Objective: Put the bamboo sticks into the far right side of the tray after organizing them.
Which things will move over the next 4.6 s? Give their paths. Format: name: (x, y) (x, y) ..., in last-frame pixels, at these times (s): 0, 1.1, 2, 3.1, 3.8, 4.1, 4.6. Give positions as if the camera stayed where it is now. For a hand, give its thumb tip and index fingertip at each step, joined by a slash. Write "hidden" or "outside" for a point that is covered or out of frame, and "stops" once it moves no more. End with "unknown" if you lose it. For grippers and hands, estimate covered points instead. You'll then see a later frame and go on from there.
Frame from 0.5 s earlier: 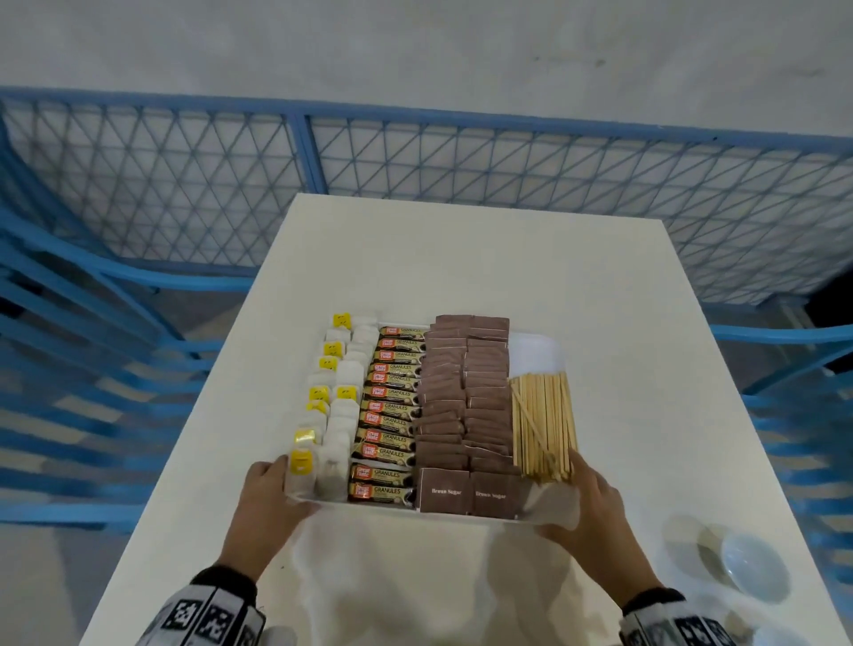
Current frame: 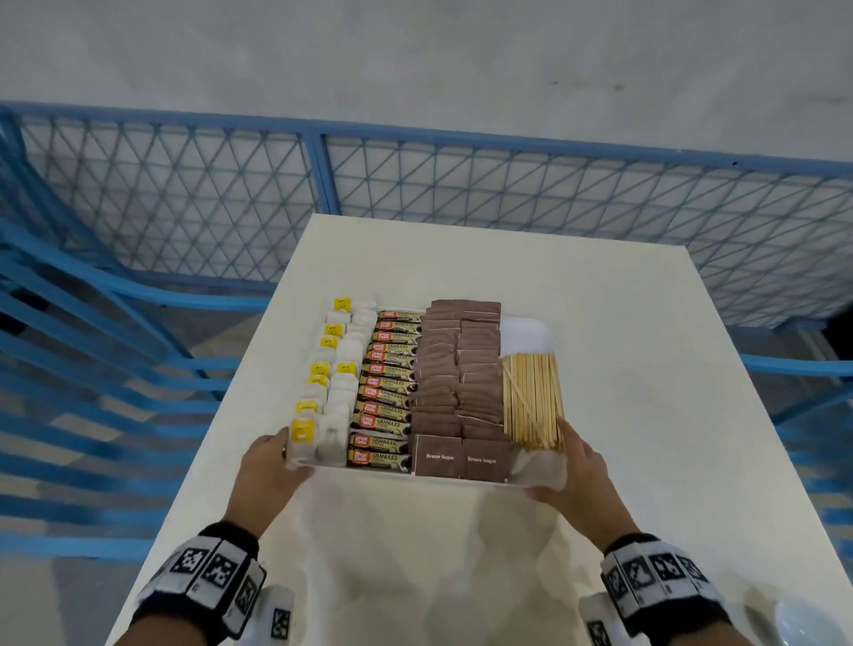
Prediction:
white tray of sachets and bamboo sticks: (426, 390) (408, 327) stops
small white cup: (805, 623) (805, 623) (805, 623) (585, 416) (562, 361) stops
small white cup: outside outside outside (689, 373) (561, 307) stops
left hand: (309, 468)/(302, 445) (307, 385)/(300, 366) (771, 635)/(806, 596) (601, 437)/(581, 375) (575, 381)/(545, 321) stops
right hand: (524, 491)/(560, 420) (493, 404)/(526, 352) outside (662, 400)/(677, 348) (552, 331)/(558, 291) stops

